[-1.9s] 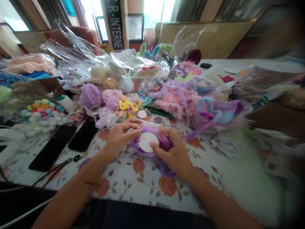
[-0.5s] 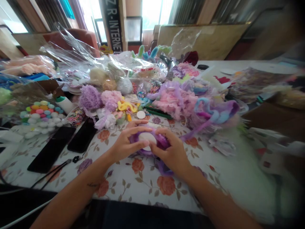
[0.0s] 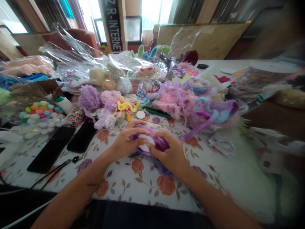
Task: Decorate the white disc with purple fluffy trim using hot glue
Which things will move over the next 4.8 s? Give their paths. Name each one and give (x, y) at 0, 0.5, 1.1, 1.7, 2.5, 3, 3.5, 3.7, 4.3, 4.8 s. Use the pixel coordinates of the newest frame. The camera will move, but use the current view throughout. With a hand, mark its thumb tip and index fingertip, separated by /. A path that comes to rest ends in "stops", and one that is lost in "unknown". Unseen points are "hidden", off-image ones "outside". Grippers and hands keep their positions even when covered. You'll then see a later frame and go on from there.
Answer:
white disc with fluffy purple edging: (146, 142) (149, 136) stops
purple fluffy trim strand: (163, 169) (162, 168) (186, 137) (186, 137) (186, 137) (164, 169) (186, 138) stops
left hand: (148, 140)/(150, 134) (143, 135)/(145, 131) (145, 139)/(148, 131) (146, 144)/(156, 138) (144, 145)/(154, 137) (136, 136)/(142, 125) (139, 140)/(147, 131) (139, 142)/(149, 134) (138, 139)/(142, 125) (142, 140)/(146, 128)
right hand: (151, 143)/(152, 139) (153, 139)/(151, 138) (154, 141)/(150, 138) (156, 143)/(149, 140) (154, 144)/(150, 142) (153, 136)/(155, 135) (152, 141)/(149, 138) (152, 144)/(148, 141) (153, 139)/(152, 138) (154, 139)/(152, 138)

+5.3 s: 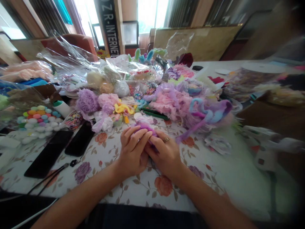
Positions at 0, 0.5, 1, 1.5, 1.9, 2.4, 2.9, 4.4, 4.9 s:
purple fluffy trim strand: (182, 138) (181, 138) (182, 137) (181, 138) (181, 138) (180, 138) (163, 167) stops
left hand: (145, 147)/(152, 132) (141, 140)/(144, 124) (140, 142)/(142, 131) (139, 145)/(143, 133) (138, 146)/(144, 133) (142, 154)/(151, 139) (135, 139)/(139, 127) (135, 131)/(136, 133) (134, 131)/(136, 128)
right hand: (149, 140)/(147, 139) (150, 138)/(149, 137) (149, 140)/(148, 138) (151, 142)/(147, 140) (150, 143)/(148, 140) (149, 144)/(146, 144) (152, 133)/(159, 132) stops

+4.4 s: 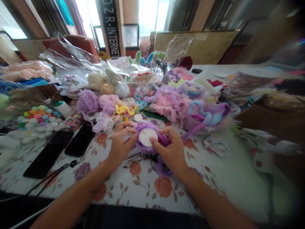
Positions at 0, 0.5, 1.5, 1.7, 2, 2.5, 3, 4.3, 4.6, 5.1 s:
white disc with fluffy purple edging: (148, 137) (149, 136) (146, 141) (146, 141) (146, 142) (146, 141) (145, 144) (144, 150) stops
left hand: (136, 132)/(137, 134) (135, 132)/(137, 129) (138, 132)/(139, 134) (137, 132)/(139, 133) (138, 133)/(138, 135) (133, 128)/(137, 127) (139, 134)/(138, 137) (137, 133)/(138, 139) (140, 138)/(138, 140) (139, 136)/(139, 140)
right hand: (152, 137)/(159, 135) (154, 136)/(160, 134) (151, 141)/(156, 138) (152, 141)/(156, 138) (151, 142)/(156, 138) (151, 141)/(156, 137) (149, 144)/(154, 139) (149, 149)/(153, 142) stops

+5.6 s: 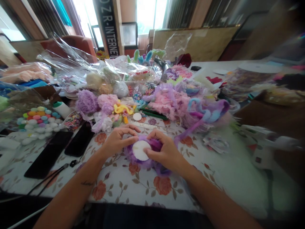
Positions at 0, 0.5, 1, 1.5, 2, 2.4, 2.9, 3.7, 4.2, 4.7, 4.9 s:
white disc with fluffy purple edging: (142, 150) (141, 150) (139, 154) (139, 155) (140, 151) (148, 136) (148, 136) (149, 132) (150, 129) (143, 134) (142, 130)
left hand: (138, 138)/(137, 140) (138, 134)/(137, 137) (141, 140)/(139, 143) (139, 143)/(139, 145) (137, 133)/(138, 137) (139, 136)/(142, 126) (144, 147)/(149, 129) (143, 142)/(140, 127) (139, 131)/(141, 128) (139, 136)/(141, 126) (138, 133)/(138, 127)
right hand: (146, 150)/(149, 142) (146, 149)/(150, 142) (144, 153)/(145, 144) (144, 154)/(144, 146) (145, 150)/(147, 143) (152, 136)/(154, 131) (152, 139)/(153, 136) (153, 135)/(155, 131) (154, 134)/(155, 130) (152, 139)/(146, 128) (154, 135)/(153, 120)

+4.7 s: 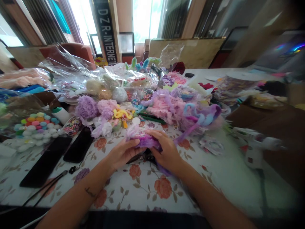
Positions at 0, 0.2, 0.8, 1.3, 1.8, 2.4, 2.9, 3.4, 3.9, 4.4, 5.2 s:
white disc with fluffy purple edging: (142, 138) (141, 135) (132, 126) (142, 135) (149, 138) (147, 143) (147, 144) (147, 146) (145, 140) (146, 141) (138, 135)
purple fluffy trim strand: (163, 170) (165, 169) (134, 160) (145, 167) (147, 167) (149, 167) (150, 167) (149, 167) (149, 163) (148, 163) (153, 160)
left hand: (139, 140)/(140, 130) (138, 137)/(137, 131) (131, 131)/(130, 130) (134, 132)/(135, 136) (135, 131)/(141, 134) (144, 148)/(143, 132) (144, 149)/(140, 132) (144, 152)/(150, 142) (142, 144)/(142, 132) (143, 145)/(143, 132) (136, 136)/(133, 126)
right hand: (151, 143)/(145, 132) (153, 139)/(151, 124) (138, 163)/(137, 164) (150, 151)/(149, 146) (152, 141)/(154, 126) (148, 145)/(150, 129) (155, 144)/(146, 141) (150, 150)/(143, 139) (154, 150)/(151, 132) (149, 150)/(145, 132) (197, 138)/(196, 128)

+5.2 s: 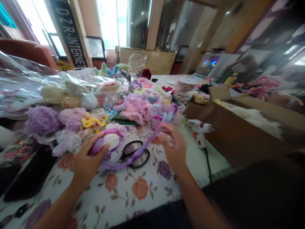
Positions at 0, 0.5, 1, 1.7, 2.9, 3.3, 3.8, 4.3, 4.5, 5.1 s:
purple fluffy trim strand: (127, 163) (125, 163) (123, 162) (120, 162) stops
white hot glue gun: (200, 129) (200, 128) (159, 145) (140, 156) (140, 156) (142, 155) (142, 154) (139, 157) stops
left hand: (108, 143)/(104, 133) (109, 143)/(106, 133) (107, 144)/(108, 133) (103, 147)/(110, 136) (105, 146)/(110, 136) (103, 147)/(110, 135) stops
right hand: (160, 133)/(159, 125) (192, 130)/(203, 137) (151, 158)/(149, 156) (130, 167)/(130, 176) (130, 165)/(133, 176) (132, 164)/(134, 174) (132, 163)/(133, 174) (130, 167)/(132, 179) stops

